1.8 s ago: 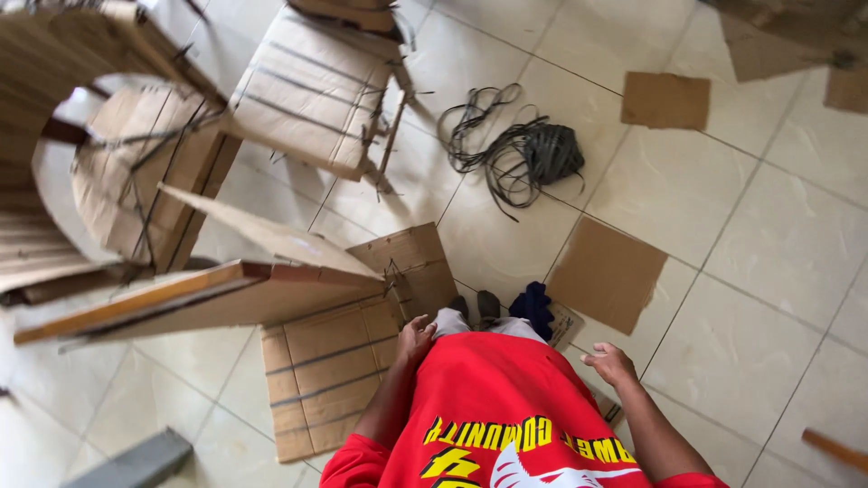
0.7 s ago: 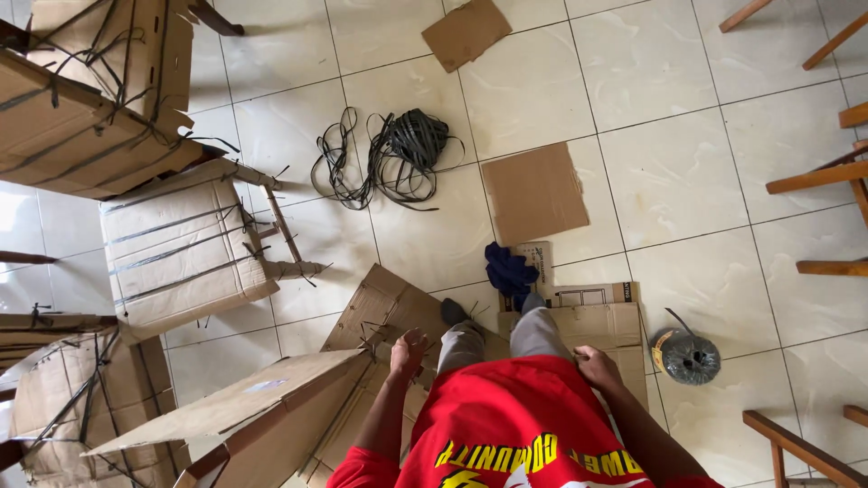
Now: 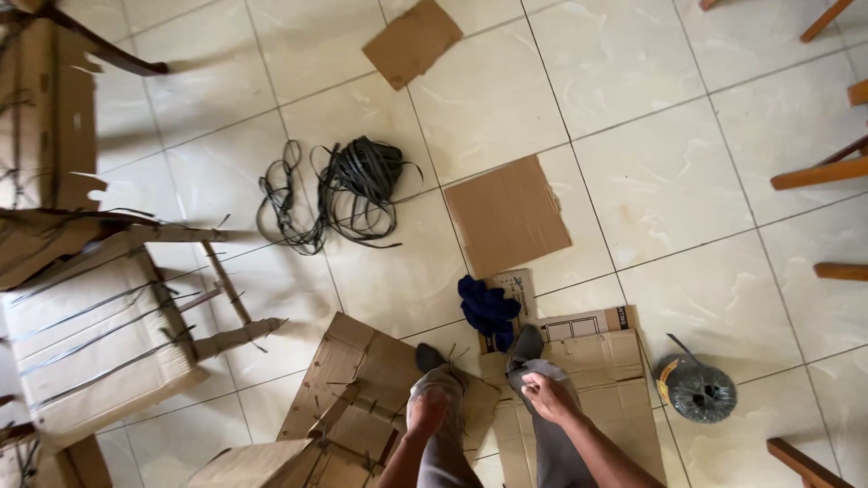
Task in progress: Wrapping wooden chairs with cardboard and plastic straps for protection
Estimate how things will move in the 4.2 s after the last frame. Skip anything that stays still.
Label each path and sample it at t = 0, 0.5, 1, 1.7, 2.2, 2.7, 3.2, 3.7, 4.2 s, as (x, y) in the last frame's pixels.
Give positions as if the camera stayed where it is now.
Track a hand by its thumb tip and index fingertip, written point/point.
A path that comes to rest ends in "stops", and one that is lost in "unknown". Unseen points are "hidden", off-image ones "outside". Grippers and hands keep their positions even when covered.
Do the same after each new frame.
folded brown cardboard sheet: (507, 216) (507, 216) (499, 201) (485, 230) (480, 261) (459, 284) (391, 371) (302, 397) (173, 399)
left hand: (445, 397)/(445, 399) (461, 284)/(456, 287) (470, 251)/(455, 251) (471, 272)/(464, 253) (519, 337)/(515, 317) outside/(514, 477) (353, 449)/(356, 432) outside outside
right hand: (522, 388)/(525, 379) (482, 342)/(480, 334) (462, 304)/(462, 296) (501, 293)/(504, 282) (502, 292)/(511, 279) (543, 325)/(527, 310) (465, 376)/(437, 334) (332, 431)/(293, 370) (178, 330)/(129, 312)

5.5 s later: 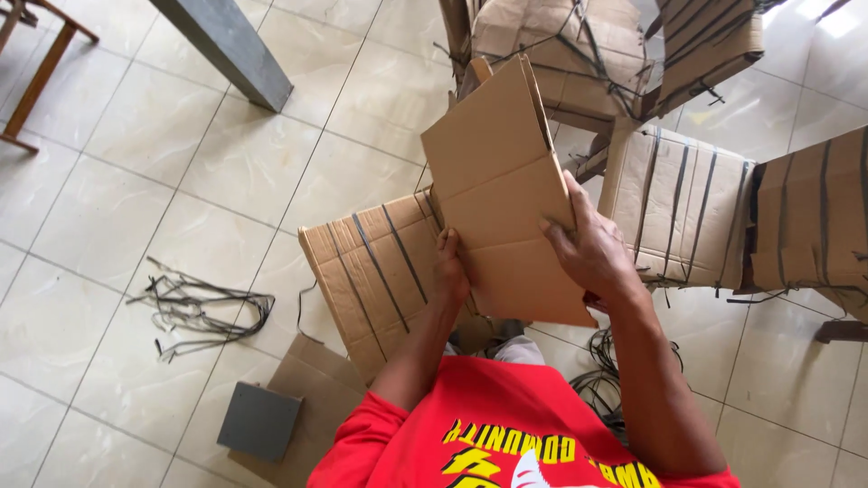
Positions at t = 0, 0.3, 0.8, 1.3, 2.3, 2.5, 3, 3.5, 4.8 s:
folded brown cardboard sheet: (505, 197) (500, 190) (507, 175) (511, 173) (514, 161) (515, 159) (514, 161) (507, 157) (491, 160)
left hand: (452, 230)/(453, 226) (477, 226)/(472, 220) (496, 221)/(480, 213) (502, 231)/(487, 211) (530, 262)/(513, 217) (549, 278)/(519, 217) (562, 273)/(520, 217) (503, 289)/(493, 248) (443, 420)/(439, 418)
right hand: (546, 228)/(561, 176) (529, 199)/(542, 151) (533, 193)/(545, 143) (534, 190)/(544, 141) (538, 181)/(556, 155) (539, 181)/(556, 156) (537, 181)/(553, 157) (525, 180)/(543, 154) (550, 294)/(555, 303)

